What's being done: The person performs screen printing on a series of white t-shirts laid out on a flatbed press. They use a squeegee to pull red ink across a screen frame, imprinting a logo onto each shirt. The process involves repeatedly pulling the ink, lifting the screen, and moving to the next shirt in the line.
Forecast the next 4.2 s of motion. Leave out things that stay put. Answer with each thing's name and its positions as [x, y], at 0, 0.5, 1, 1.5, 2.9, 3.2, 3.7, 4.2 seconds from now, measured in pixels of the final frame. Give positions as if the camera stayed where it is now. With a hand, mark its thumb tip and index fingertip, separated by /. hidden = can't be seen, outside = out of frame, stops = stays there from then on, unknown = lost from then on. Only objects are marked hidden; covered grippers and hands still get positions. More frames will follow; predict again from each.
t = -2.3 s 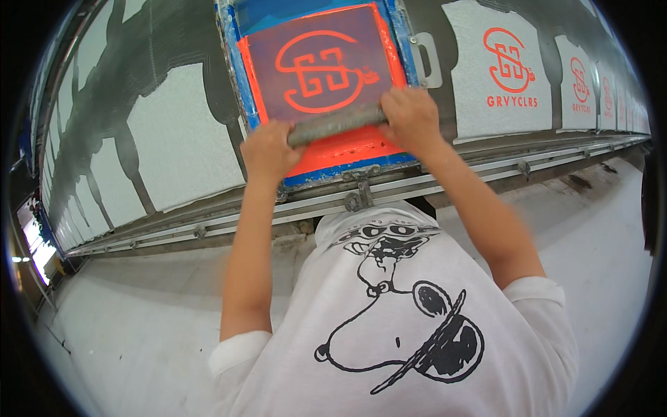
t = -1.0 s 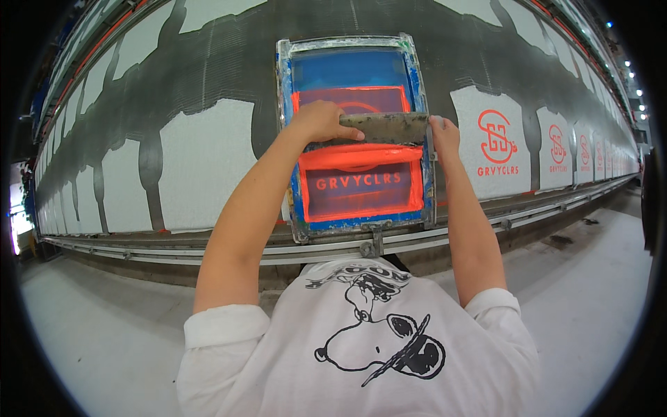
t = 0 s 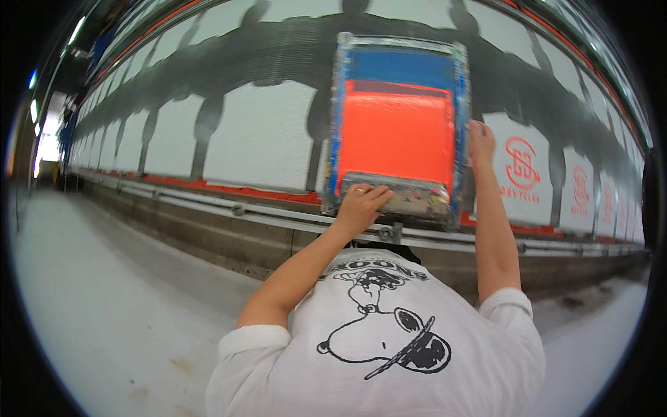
wooden squeegee: [394, 195] [302, 179] [265, 146] [285, 90] [276, 105] [282, 89] [259, 172] [277, 94]
blue screen printing frame: [398, 127] [304, 115] [273, 122] [275, 123] [268, 120] stops
left hand: [376, 212]/[390, 192] [282, 191]/[292, 169] [240, 154]/[251, 138] [263, 98]/[269, 92] [253, 115]/[248, 109] [260, 98]/[253, 92] [236, 175]/[236, 166] [255, 104]/[248, 100]
right hand: [472, 121]/[475, 122] [381, 107]/[390, 106] [333, 112]/[343, 111] [339, 117]/[351, 118] [298, 112]/[305, 106] [303, 95]/[312, 88] [289, 177]/[290, 170] [297, 99]/[308, 93]

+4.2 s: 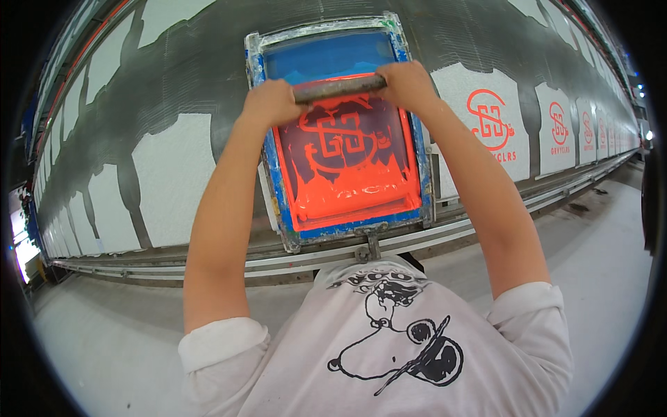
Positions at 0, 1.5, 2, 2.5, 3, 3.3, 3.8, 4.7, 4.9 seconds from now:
wooden squeegee: [339, 89] [357, 176] [354, 100] [353, 121] [334, 218] [251, 231] [195, 219] [177, 161] [192, 214]
blue screen printing frame: [340, 129] [340, 129] [345, 127] [342, 121] [305, 138] [227, 156] [199, 175] stops
left hand: [309, 110]/[287, 105] [354, 187]/[322, 176] [338, 117]/[317, 101] [320, 138]/[324, 120] [314, 236]/[314, 213] [241, 246]/[235, 226] [181, 233]/[179, 218] [164, 178]/[159, 170] [181, 226]/[174, 214]
right hand: [372, 93]/[383, 83] [385, 149]/[390, 139] [430, 103]/[435, 101] [432, 98]/[435, 95] [414, 77]/[417, 67] [314, 112]/[327, 99] [258, 145]/[267, 134] [205, 160]/[209, 148] [218, 208]/[221, 202]

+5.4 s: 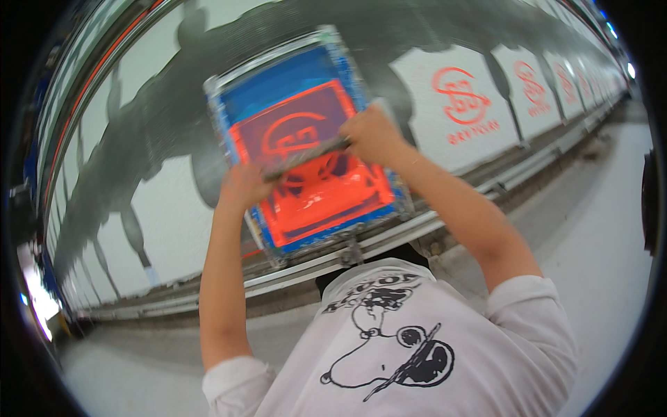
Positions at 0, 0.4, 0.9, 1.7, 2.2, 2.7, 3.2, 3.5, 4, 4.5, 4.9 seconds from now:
wooden squeegee: [305, 160] [290, 106] [333, 215] [297, 121] [327, 202] [326, 189] [302, 116] [294, 93] [332, 222] [235, 253] [185, 261]
blue screen printing frame: [302, 146] [302, 146] [302, 146] [302, 146] [302, 146] [302, 146] [312, 143] [307, 140] [298, 140] [201, 195] [173, 211]
left hand: [286, 178]/[266, 173] [270, 133]/[252, 131] [309, 235]/[294, 221] [273, 147]/[257, 143] [310, 224]/[291, 214] [329, 200]/[300, 195] [292, 138]/[275, 128] [278, 113]/[271, 101] [321, 241]/[323, 222] [231, 271]/[225, 249] [181, 271]/[177, 257]
right hand: [344, 153]/[348, 141] [325, 103]/[329, 89] [371, 203]/[370, 192] [328, 116]/[336, 101] [353, 197]/[358, 177] [365, 131]/[370, 120] [384, 99]/[390, 104] [386, 97]/[387, 99] [377, 88]/[377, 89] [266, 131]/[272, 121] [219, 171]/[224, 160]

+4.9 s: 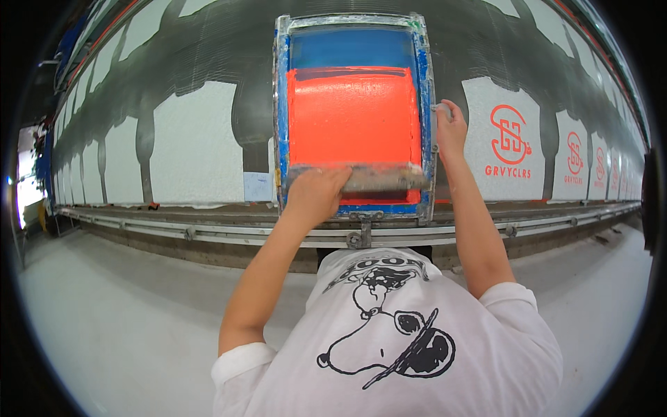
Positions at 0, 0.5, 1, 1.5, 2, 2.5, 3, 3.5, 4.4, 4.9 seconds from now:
wooden squeegee: [359, 179] [369, 71] [361, 72] [355, 192] [359, 72] [355, 136] [356, 133] [359, 82] [364, 165] [368, 127]
left hand: [338, 190]/[349, 169] [344, 80]/[347, 73] [332, 87]/[311, 77] [329, 200]/[317, 187] [331, 87]/[306, 82] [325, 144]/[314, 133] [328, 145]/[307, 136] [329, 97]/[311, 90] [357, 183]/[331, 163] [356, 142]/[336, 119]
right hand: [440, 108]/[443, 103] [439, 114]/[445, 110] [389, 84]/[402, 73] [393, 197]/[395, 185] [391, 83]/[404, 75] [390, 143]/[401, 130] [392, 140]/[405, 129] [385, 95]/[404, 84] [376, 168]/[396, 157] [437, 106]/[442, 108]

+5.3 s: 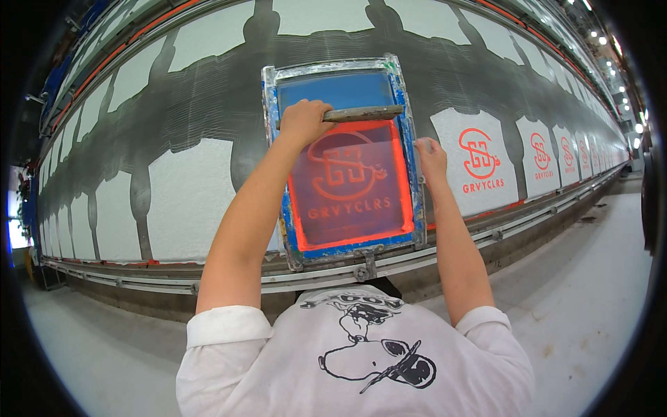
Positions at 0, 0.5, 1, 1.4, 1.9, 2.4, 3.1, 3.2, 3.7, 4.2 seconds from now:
wooden squeegee: [349, 114] [358, 233] [286, 241] [207, 254] [195, 168] [191, 146] [199, 249] [198, 248] [195, 147] [195, 213]
blue screen printing frame: [344, 158] [343, 157] [271, 172] [199, 189] [206, 190] [194, 190] stops
left hand: [338, 128]/[330, 116] [346, 249]/[352, 227] [277, 257]/[277, 234] [192, 268]/[193, 249] [179, 181]/[183, 173] [175, 164]/[170, 158] [182, 256]/[176, 244] [182, 257]/[174, 247] [175, 163]/[168, 158] [177, 224]/[173, 218]
right hand: [418, 141]/[420, 140] [414, 133]/[416, 132] [353, 127]/[362, 120] [249, 161]/[262, 154] [256, 164]/[270, 154] [215, 141]/[229, 121] [229, 246]/[226, 240] [228, 247]/[226, 238] [216, 147]/[225, 136] [223, 212]/[225, 203]

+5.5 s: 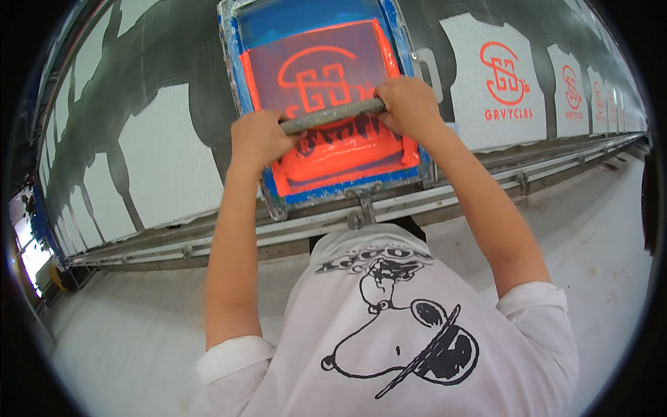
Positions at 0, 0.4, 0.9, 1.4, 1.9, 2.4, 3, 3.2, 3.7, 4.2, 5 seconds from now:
wooden squeegee: [332, 115] [340, 139] [340, 128] [335, 29] [332, 60] [345, 169] [202, 211] [196, 213] [166, 118] [161, 104] [180, 182]
blue screen printing frame: [324, 90] [324, 90] [326, 87] [331, 83] [326, 76] [324, 73] [187, 135] [183, 139] [202, 140] [188, 145] [188, 145]
left hand: [304, 136]/[285, 128] [330, 159]/[300, 146] [336, 141]/[300, 131] [311, 50]/[288, 42] [304, 84]/[306, 66] [320, 197]/[327, 171] [195, 236]/[190, 215] [184, 234]/[180, 214] [152, 138]/[155, 125] [149, 128]/[142, 126] [170, 201]/[160, 195]
right hand: [375, 113]/[385, 102] [363, 149]/[381, 121] [405, 62]/[416, 59] [426, 51]/[426, 57] [425, 47]/[422, 51] [428, 31]/[429, 25] [234, 94]/[245, 83] [228, 101]/[240, 92] [234, 103]/[251, 92] [174, 95]/[182, 71] [204, 179]/[206, 167]

